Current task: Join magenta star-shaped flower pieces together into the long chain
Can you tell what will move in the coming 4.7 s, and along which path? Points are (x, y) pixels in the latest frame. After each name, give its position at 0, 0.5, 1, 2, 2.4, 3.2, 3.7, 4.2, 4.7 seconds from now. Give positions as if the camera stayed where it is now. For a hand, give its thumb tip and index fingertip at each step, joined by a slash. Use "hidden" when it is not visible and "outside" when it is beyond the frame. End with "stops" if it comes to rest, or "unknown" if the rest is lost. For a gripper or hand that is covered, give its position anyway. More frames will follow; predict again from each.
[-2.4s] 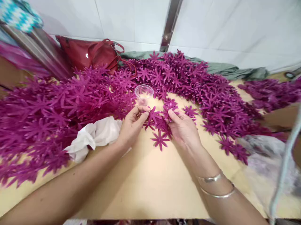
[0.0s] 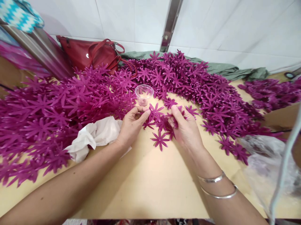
stack of magenta flower pieces: (155, 112) (149, 110) (147, 111) (150, 116) (160, 128) (145, 109) (152, 114) stops
bunch of magenta flower pieces: (173, 119) (179, 117) hidden hidden hidden hidden hidden hidden hidden
left hand: (152, 111)/(149, 113) (154, 114)/(148, 100) (150, 114)/(149, 105) (150, 121)/(157, 108) (160, 134)/(168, 121) (146, 112)/(146, 99) (154, 116)/(152, 107) stops
right hand: (171, 106)/(175, 117) (197, 99)/(170, 108) (176, 106)/(158, 109) (171, 108)/(156, 105) (167, 103)/(154, 107) (150, 100)/(145, 99) (151, 118)/(154, 104) (156, 115)/(158, 113) (156, 115)/(157, 115)

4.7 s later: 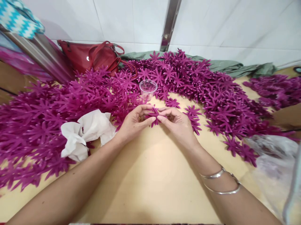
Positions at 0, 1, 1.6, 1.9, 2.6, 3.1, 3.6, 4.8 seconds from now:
stack of magenta flower pieces: (155, 116) (153, 116) (150, 114) (151, 113) (156, 115) (156, 116) (151, 110) (155, 114)
cluster of magenta flower pieces: hidden hidden (170, 106) (171, 109) (171, 115) (172, 116) (173, 113) (170, 114)
left hand: (157, 118)/(153, 108) (153, 116)/(148, 117) (148, 112)/(143, 113) (147, 112)/(144, 113) (157, 116)/(156, 117) (157, 116)/(155, 118) (149, 109)/(147, 113) (155, 112)/(151, 114)
right hand: (157, 116)/(159, 116) (158, 117)/(158, 118) (188, 97)/(172, 102) (170, 106)/(170, 106) (160, 112)/(164, 113) (157, 114)/(161, 114) (162, 111)/(167, 110) (158, 116)/(161, 109)

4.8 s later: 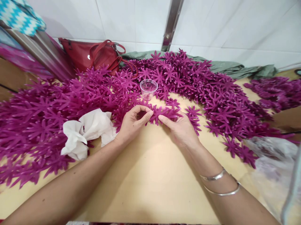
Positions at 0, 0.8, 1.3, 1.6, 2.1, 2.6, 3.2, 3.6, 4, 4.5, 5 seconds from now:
stack of magenta flower pieces: (155, 114) (156, 113) (152, 110) (156, 113) (158, 116) (154, 112) (148, 108) (155, 115) (155, 113) (156, 114) (158, 115)
cluster of magenta flower pieces: (170, 114) (172, 115) (175, 110) (177, 113) (172, 116) (163, 121) (163, 129) stops
left hand: (155, 111)/(151, 114) (154, 110)/(152, 114) (148, 108)/(146, 112) (153, 113)/(150, 111) (156, 114)/(155, 112) (150, 109)/(149, 111) (148, 107)/(143, 99) (157, 114)/(153, 115) (155, 112)/(152, 108) (157, 116)/(153, 106) (159, 116)/(156, 117)
right hand: (158, 116)/(161, 109) (161, 112)/(162, 114) (169, 107)/(172, 107) (167, 108)/(172, 109) (160, 112)/(160, 114) (173, 103)/(166, 106) (176, 104)/(169, 101) (156, 118)/(159, 112) (169, 109)/(172, 108) (158, 115)/(159, 113) (162, 113)/(162, 119)

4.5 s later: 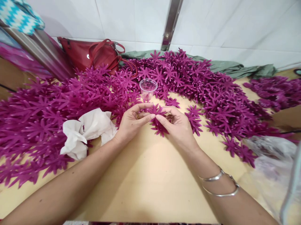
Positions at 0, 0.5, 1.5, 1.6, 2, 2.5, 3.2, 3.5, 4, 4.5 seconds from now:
stack of magenta flower pieces: (156, 114) (158, 115) (148, 106) (150, 107) (157, 114) (158, 116) (157, 114) (155, 112) (157, 114) (152, 110)
left hand: (157, 115)/(153, 106) (159, 115)/(156, 117) (146, 106)/(144, 107) (148, 107)/(146, 109) (159, 114)/(153, 116) (160, 115)/(155, 116) (158, 113)/(152, 117) (153, 109)/(149, 113) (158, 113)/(153, 116) (150, 108)/(147, 111)
right hand: (158, 114)/(159, 112) (161, 112)/(161, 119) (166, 109)/(171, 111) (165, 109)/(166, 109) (160, 112)/(163, 116) (159, 114)/(163, 114) (161, 113)/(162, 115) (169, 107)/(170, 108) (159, 115)/(159, 117) (170, 106)/(168, 109)

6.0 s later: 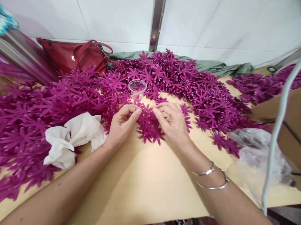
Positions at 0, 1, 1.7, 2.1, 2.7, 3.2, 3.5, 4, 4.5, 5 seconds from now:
small stack of magenta flower pieces: hidden (182, 112) (183, 106) (156, 109) (147, 117) (140, 117) (134, 118) (135, 124) (138, 119) (148, 118)
left hand: (141, 110)/(140, 116) (142, 119)/(145, 117) (159, 132)/(160, 119) (141, 109)/(143, 106) (150, 115)/(148, 114) (139, 102)/(148, 108) (141, 103)/(141, 111) (144, 110)/(145, 106) (139, 112)/(143, 114) (154, 117)/(157, 113)
right hand: (154, 110)/(154, 116) (175, 114)/(181, 109) (181, 105)/(179, 96) (156, 111)/(157, 111) (142, 126)/(144, 104) (139, 128)/(146, 97) (137, 132)/(146, 98) (136, 132)/(144, 99) (139, 130)/(140, 102) (146, 121)/(141, 111)

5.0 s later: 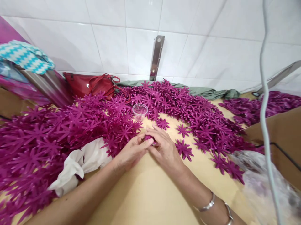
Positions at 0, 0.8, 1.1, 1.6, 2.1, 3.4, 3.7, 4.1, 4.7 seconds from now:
small stack of magenta flower pieces: (150, 139) (140, 136) (144, 136) (140, 141) (136, 140) (150, 135) (148, 133) (149, 134) (151, 137)
left hand: (155, 139)/(158, 135) (147, 130)/(149, 126) (144, 128)/(148, 132) (144, 127)/(145, 138) (137, 125)/(139, 144) (152, 134)/(154, 131) (148, 131)/(149, 131) (149, 132)/(149, 132) (151, 136)/(141, 133)
right hand: (148, 142)/(143, 133) (141, 148)/(145, 126) (146, 141)/(147, 126) (142, 145)/(144, 128) (139, 153)/(141, 130) (153, 133)/(153, 137) (155, 131)/(153, 133) (158, 129)/(153, 134) (150, 136)/(152, 133)

